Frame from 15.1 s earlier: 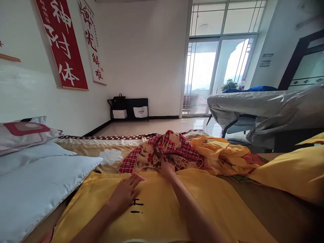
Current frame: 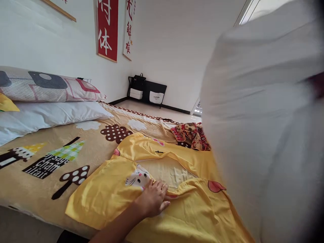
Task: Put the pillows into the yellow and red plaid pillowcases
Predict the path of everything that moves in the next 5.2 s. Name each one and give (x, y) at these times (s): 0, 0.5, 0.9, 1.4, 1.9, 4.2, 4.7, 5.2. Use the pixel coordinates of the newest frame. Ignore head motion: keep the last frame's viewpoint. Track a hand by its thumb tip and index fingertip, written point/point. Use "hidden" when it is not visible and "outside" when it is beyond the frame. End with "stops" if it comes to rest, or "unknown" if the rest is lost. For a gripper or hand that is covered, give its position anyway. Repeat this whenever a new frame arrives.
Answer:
yellow bunny pillowcase: (159, 189) (128, 179) (132, 175) (126, 186) (132, 178) (137, 143) (140, 142) (158, 193)
white pillow: hidden (212, 184) (215, 177) (206, 173) (215, 181) hidden hidden (253, 182)
left hand: (171, 203)/(169, 190) (147, 169)/(149, 167) (149, 153)/(148, 154) (146, 142)/(145, 145) (157, 144)/(153, 147) (161, 137)/(156, 137) (165, 141)/(162, 140) (144, 151)/(146, 148)

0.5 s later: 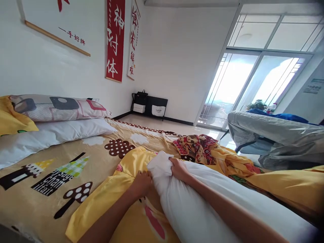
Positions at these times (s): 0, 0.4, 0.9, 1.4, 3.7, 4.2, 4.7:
yellow bunny pillowcase: (129, 199) (133, 194) (127, 207) (132, 198) (139, 159) (142, 158) (160, 216)
white pillow: (218, 206) (218, 197) (209, 193) (220, 202) hidden hidden (256, 202)
left hand: (148, 187)/(150, 185) (150, 170)/(150, 170) (148, 158)/(146, 161) (157, 160)/(154, 163) (162, 153)/(158, 152) (167, 156)/(164, 155) (145, 167)/(147, 164)
right hand: (172, 170)/(166, 167) (172, 182)/(165, 179) (154, 174)/(152, 176) (161, 170)/(157, 163) unknown

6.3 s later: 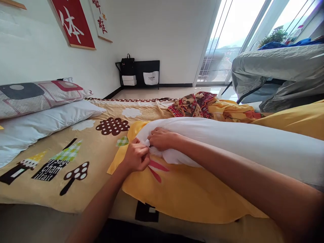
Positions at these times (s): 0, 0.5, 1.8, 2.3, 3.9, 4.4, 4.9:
yellow bunny pillowcase: (175, 189) (173, 194) (191, 183) (155, 176) (95, 115) (103, 121) hidden
white pillow: (225, 145) (233, 160) (267, 130) (266, 170) (277, 168) (272, 168) (276, 155)
left hand: (148, 155)/(145, 160) (155, 155)/(153, 160) (196, 156)/(188, 157) (195, 153)/(179, 159) (120, 124)/(120, 112) (136, 90)/(140, 94) unknown
right hand: (154, 146)/(155, 148) (159, 157)/(152, 149) (185, 143)/(181, 146) (173, 179)/(168, 177) (198, 141)/(201, 135) (194, 151)/(187, 131) (189, 130)/(184, 130)

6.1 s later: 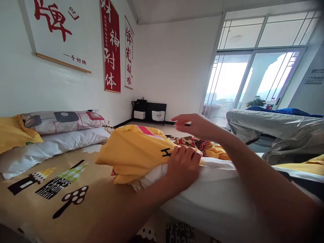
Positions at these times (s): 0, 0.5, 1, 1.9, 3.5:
yellow bunny pillowcase: (137, 154) (132, 154) (130, 140) (154, 84) (103, 92)
white pillow: (223, 196) (215, 193) (223, 188) (137, 151) (196, 144)
left hand: (195, 156)/(197, 153) (144, 206)/(150, 199) (139, 185)/(141, 182) (107, 108)/(108, 107) (143, 161)/(143, 159)
right hand: (178, 127)/(173, 121) (168, 157)/(164, 148) (169, 131)/(165, 129) (178, 127)/(183, 117) (190, 103)/(188, 102)

